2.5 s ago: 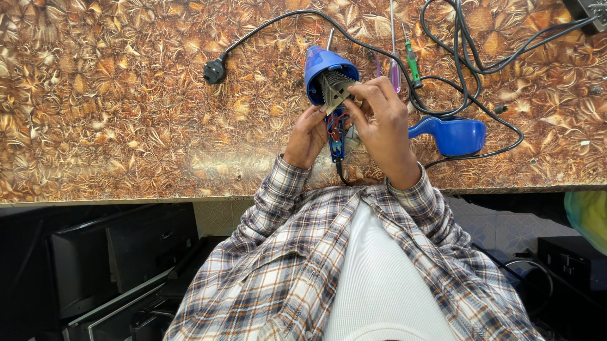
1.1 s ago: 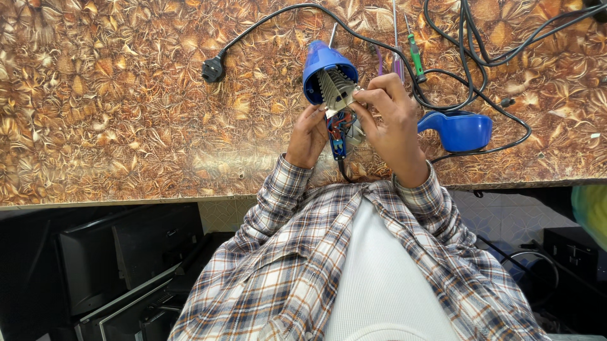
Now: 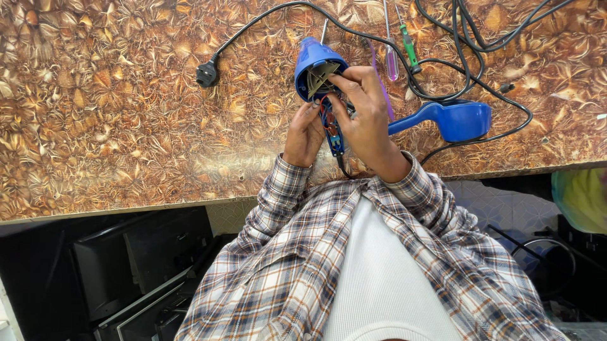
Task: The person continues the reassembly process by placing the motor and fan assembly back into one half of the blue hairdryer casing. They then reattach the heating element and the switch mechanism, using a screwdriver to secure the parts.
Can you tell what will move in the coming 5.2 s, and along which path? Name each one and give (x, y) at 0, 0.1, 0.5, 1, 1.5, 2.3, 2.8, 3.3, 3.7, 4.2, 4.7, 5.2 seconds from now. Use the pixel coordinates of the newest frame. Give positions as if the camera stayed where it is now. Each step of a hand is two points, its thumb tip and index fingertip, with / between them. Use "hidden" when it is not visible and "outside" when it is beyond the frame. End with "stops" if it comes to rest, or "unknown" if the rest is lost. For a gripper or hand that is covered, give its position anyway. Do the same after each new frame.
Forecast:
blue hairdryer body with nozzle and wired handle: (321, 81) (321, 81) (321, 81) (320, 82) (321, 83) (323, 84) (324, 82) (321, 81) (330, 75) stops
mica heating element with coils: (322, 77) (322, 76) (320, 74) (318, 76) (318, 76) (320, 77) (323, 77) (319, 72) (329, 59) stops
left hand: (316, 107)/(324, 99) (316, 108)/(325, 100) (315, 106)/(327, 97) (313, 108)/(325, 104) (313, 111)/(326, 102) (311, 112)/(324, 98) (290, 98)/(311, 81) (291, 90)/(328, 81) (303, 75)/(324, 67) (311, 80)/(310, 61) stops
right hand: (330, 99)/(329, 83) (332, 96)/(330, 84) (338, 94)/(327, 85) (326, 106)/(322, 83) (334, 94)/(324, 84) (339, 96)/(327, 89) (344, 95)/(328, 89) (359, 80)/(353, 75) (348, 72)/(347, 55) (325, 71)/(336, 60) (327, 65)/(340, 64) (335, 60)/(343, 62)

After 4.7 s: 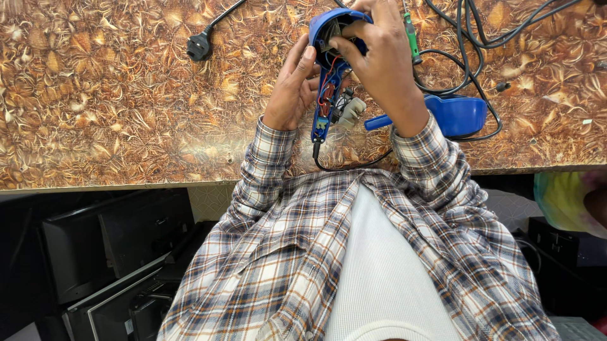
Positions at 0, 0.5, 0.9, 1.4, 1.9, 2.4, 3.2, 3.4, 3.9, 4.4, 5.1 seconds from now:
blue hairdryer body with nozzle and wired handle: (334, 55) (333, 52) (332, 54) (332, 53) (326, 56) (319, 51) stops
mica heating element with coils: (331, 36) (333, 36) (332, 37) (331, 38) (333, 52) (337, 54) (329, 48) (328, 49) (325, 47) (322, 43) (319, 44)
left hand: (313, 58)/(312, 38) (310, 55)/(312, 37) (312, 57)/(311, 37) (314, 57)/(310, 37) (302, 60)/(306, 42) (293, 55)/(306, 37) (290, 59)/(303, 54) (293, 60)/(306, 43) (295, 63)/(308, 48) (293, 70)/(303, 54) (294, 70)/(310, 56)
right hand: (331, 41)/(344, 42) (339, 36)/(347, 39) (335, 37)/(347, 43) (331, 34)/(343, 38) (344, 62)/(354, 67) (355, 87)/(362, 83) (345, 78)/(358, 54) (325, 85)/(349, 59) (338, 74)/(345, 53) (331, 64)/(342, 50) (320, 51)/(336, 47)

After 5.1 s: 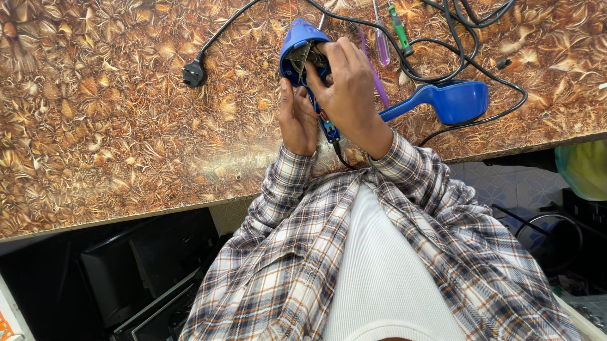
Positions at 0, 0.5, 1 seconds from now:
right hand: (306, 66)/(321, 59) (339, 73)/(335, 67) (342, 75)/(343, 77)

